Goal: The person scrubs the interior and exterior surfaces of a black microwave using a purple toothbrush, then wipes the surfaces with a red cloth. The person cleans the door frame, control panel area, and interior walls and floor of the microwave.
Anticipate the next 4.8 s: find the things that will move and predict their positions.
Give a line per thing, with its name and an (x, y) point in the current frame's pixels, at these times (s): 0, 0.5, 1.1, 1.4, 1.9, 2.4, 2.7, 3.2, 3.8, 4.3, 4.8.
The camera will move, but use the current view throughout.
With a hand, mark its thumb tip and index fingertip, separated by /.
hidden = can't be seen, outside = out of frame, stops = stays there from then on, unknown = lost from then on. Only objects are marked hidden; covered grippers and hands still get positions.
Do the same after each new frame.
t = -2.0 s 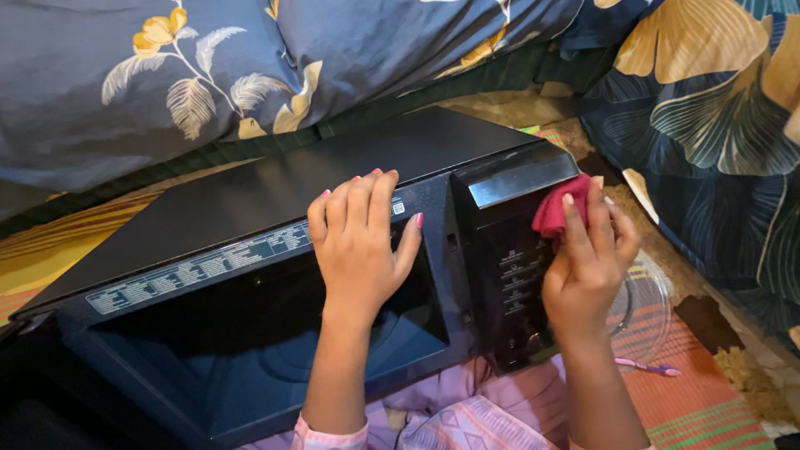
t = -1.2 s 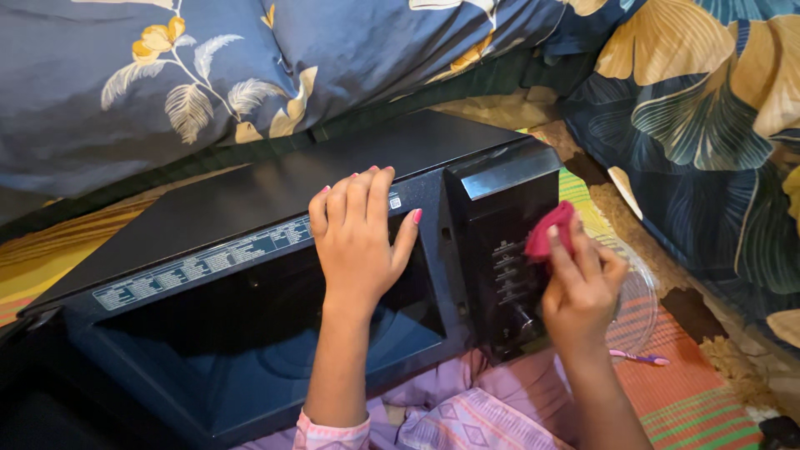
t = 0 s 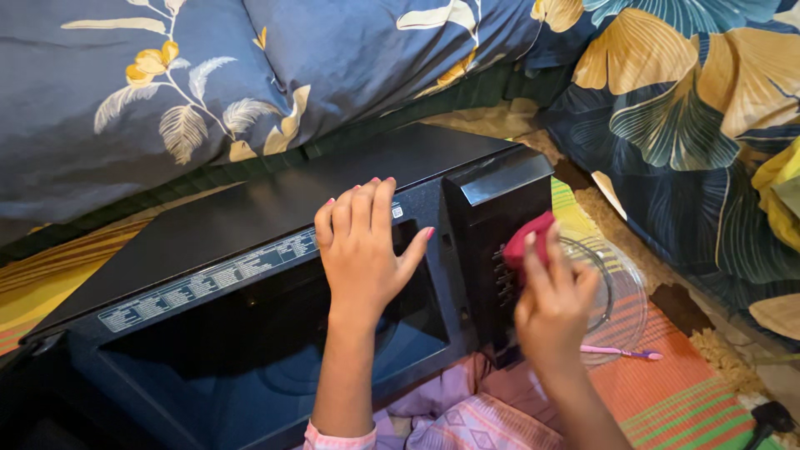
red cloth: (528, 241) (488, 229) (525, 163) (490, 162) (456, 181) (420, 205) (427, 231) (424, 229) (430, 245) (437, 279) (434, 263)
left hand: (428, 230)/(387, 182) (430, 238)/(388, 185) (432, 239)/(386, 186) (429, 240)/(385, 187) (425, 243)/(383, 187) (412, 243)/(386, 189) (403, 248)/(385, 188) (404, 269)/(386, 189) (405, 253)/(387, 188) stops
right hand: (536, 283)/(529, 238) (503, 257)/(487, 225) (533, 185)/(531, 158) (488, 177)/(487, 158) (448, 210)/(445, 179) (417, 239)/(404, 206) (428, 263)/(415, 230) (428, 256)/(414, 222) (434, 269)/(420, 240) (444, 303)/(430, 271) (442, 287)/(430, 253)

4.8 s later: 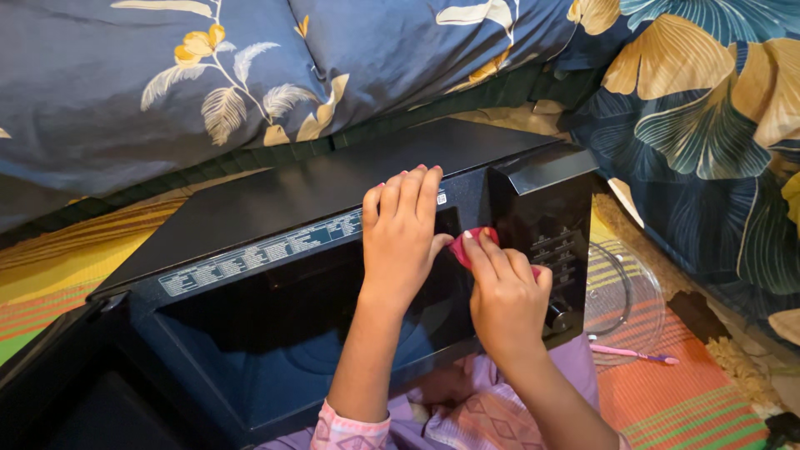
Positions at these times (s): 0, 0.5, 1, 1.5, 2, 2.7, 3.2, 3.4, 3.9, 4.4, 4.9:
red cloth: (472, 246) (469, 228) (473, 268) (462, 227) (464, 258) (464, 210) (400, 214) (353, 237) (434, 219) (414, 211) (339, 248)
left hand: (448, 241)/(435, 170) (442, 231)/(436, 171) (447, 230)/(435, 170) (430, 211)/(433, 171) (439, 232)/(434, 170) (432, 241)/(428, 182) (349, 279)/(330, 246) (340, 280)/(324, 247) (352, 284)/(322, 250) (360, 298)/(322, 260) (340, 297)/(313, 271)
right hand: (479, 270)/(470, 236) (474, 257)/(464, 220) (480, 296)/(469, 259) (462, 252)/(457, 216) (469, 286)/(457, 250) (476, 234)/(476, 199) (407, 240)/(401, 202) (349, 265)/(340, 227) (447, 242)/(428, 213) (397, 240)/(411, 202) (355, 273)/(331, 241)

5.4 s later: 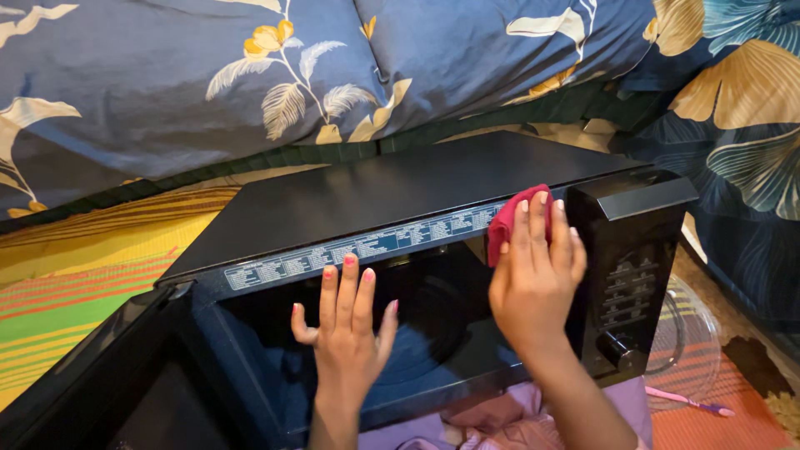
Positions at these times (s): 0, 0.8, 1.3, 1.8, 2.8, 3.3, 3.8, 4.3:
red cloth: (515, 220) (382, 252) (448, 243) (506, 225) (325, 266) (333, 283) (233, 303) (254, 308)
left hand: (393, 301)/(365, 271) (382, 318)/(349, 278) (358, 300)/(310, 280) (362, 303)/(311, 281) (378, 342)/(334, 273) (385, 300)/(348, 267) (264, 316)/(251, 296) (314, 303)/(261, 287)
right hand: (506, 244)/(525, 203) (368, 291)/(366, 249) (453, 268)/(450, 227) (478, 253)/(518, 210) (356, 326)/(344, 273) (382, 251)/(382, 231) (380, 261)/(380, 238) (383, 262)/(382, 236)

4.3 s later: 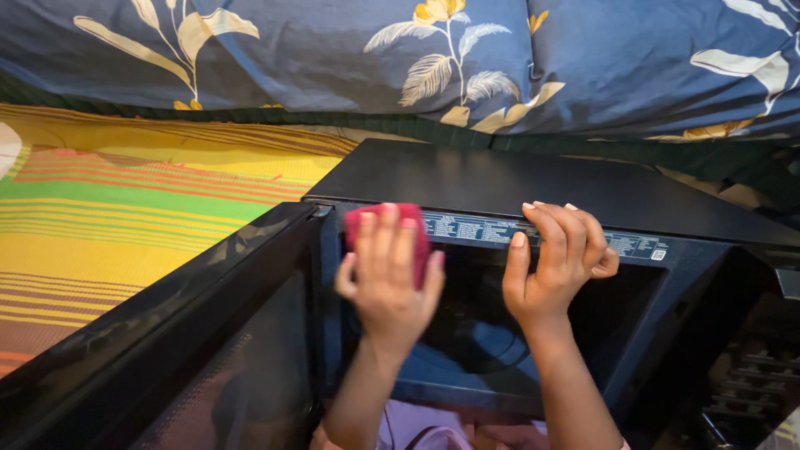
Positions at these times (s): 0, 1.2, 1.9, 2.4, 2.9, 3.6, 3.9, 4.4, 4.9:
red cloth: (386, 238) (382, 231) (367, 225) (448, 247) (365, 230) (358, 222) (370, 232) (473, 278) (342, 212)
left hand: (435, 252)/(403, 220) (405, 259)/(391, 217) (371, 247)/(361, 206) (450, 270)/(461, 234) (366, 247)/(358, 212) (361, 245)/(357, 221) (377, 259)/(366, 226) (478, 310)/(463, 284) (397, 294)/(361, 265)
right hand: (517, 233)/(527, 208) (515, 234)/(527, 208) (510, 236)/(526, 207) (513, 238)/(527, 208) (510, 242)/(526, 210) (511, 246)/(528, 211) (511, 245)/(528, 210) (473, 307)/(474, 248) (357, 210)/(353, 165)

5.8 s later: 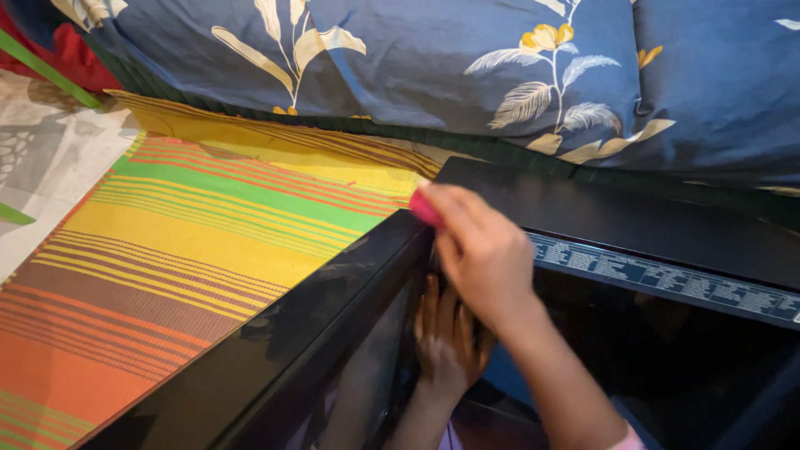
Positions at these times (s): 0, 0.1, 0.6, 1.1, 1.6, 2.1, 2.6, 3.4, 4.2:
red cloth: (426, 207) (427, 216) (473, 264) (445, 254) (431, 262) (421, 281) hidden hidden hidden
left hand: (494, 319)/(469, 290) (492, 320)/(466, 289) (469, 330)/(436, 329) (458, 349)/(421, 357) (463, 431)/(423, 411) outside (494, 362)/(472, 338) (490, 252)/(513, 230) (500, 371)/(513, 348)
right hand: (443, 228)/(423, 181) (445, 237)/(425, 194) (469, 260)/(504, 222) (434, 257)/(444, 243) (421, 277)/(427, 261) (413, 305)/(414, 285) (412, 339)/(412, 323) (427, 398)/(427, 380) (459, 442)/(462, 430)

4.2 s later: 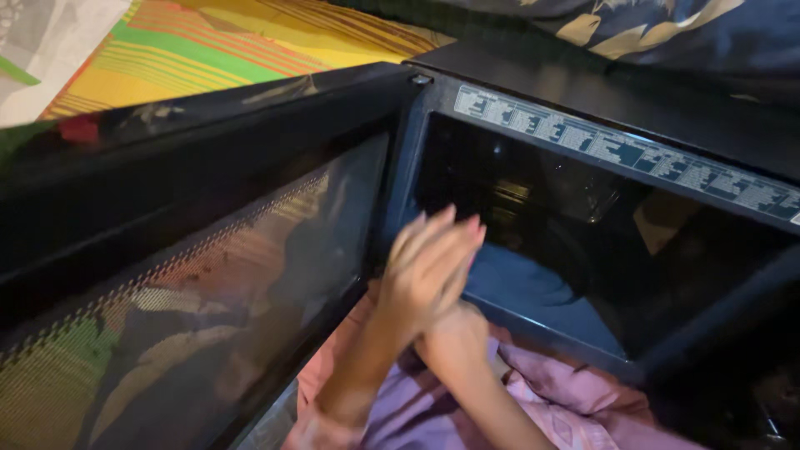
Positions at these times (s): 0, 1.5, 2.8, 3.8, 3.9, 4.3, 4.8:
red cloth: hidden (465, 260) (383, 228) (404, 224) (408, 235) (498, 296) (596, 338)
left hand: (463, 257)/(479, 231) (456, 310)/(452, 278) (450, 323)/(453, 277) (418, 330)/(415, 326) (422, 329)/(415, 321) (432, 315)/(435, 309) (434, 369)/(431, 349)
right hand: (423, 332)/(428, 323) (463, 281)/(462, 240) (372, 259)/(404, 207) (390, 256)/(423, 199) (398, 264)/(418, 210) (501, 320)/(512, 292) (591, 367)/(603, 332)

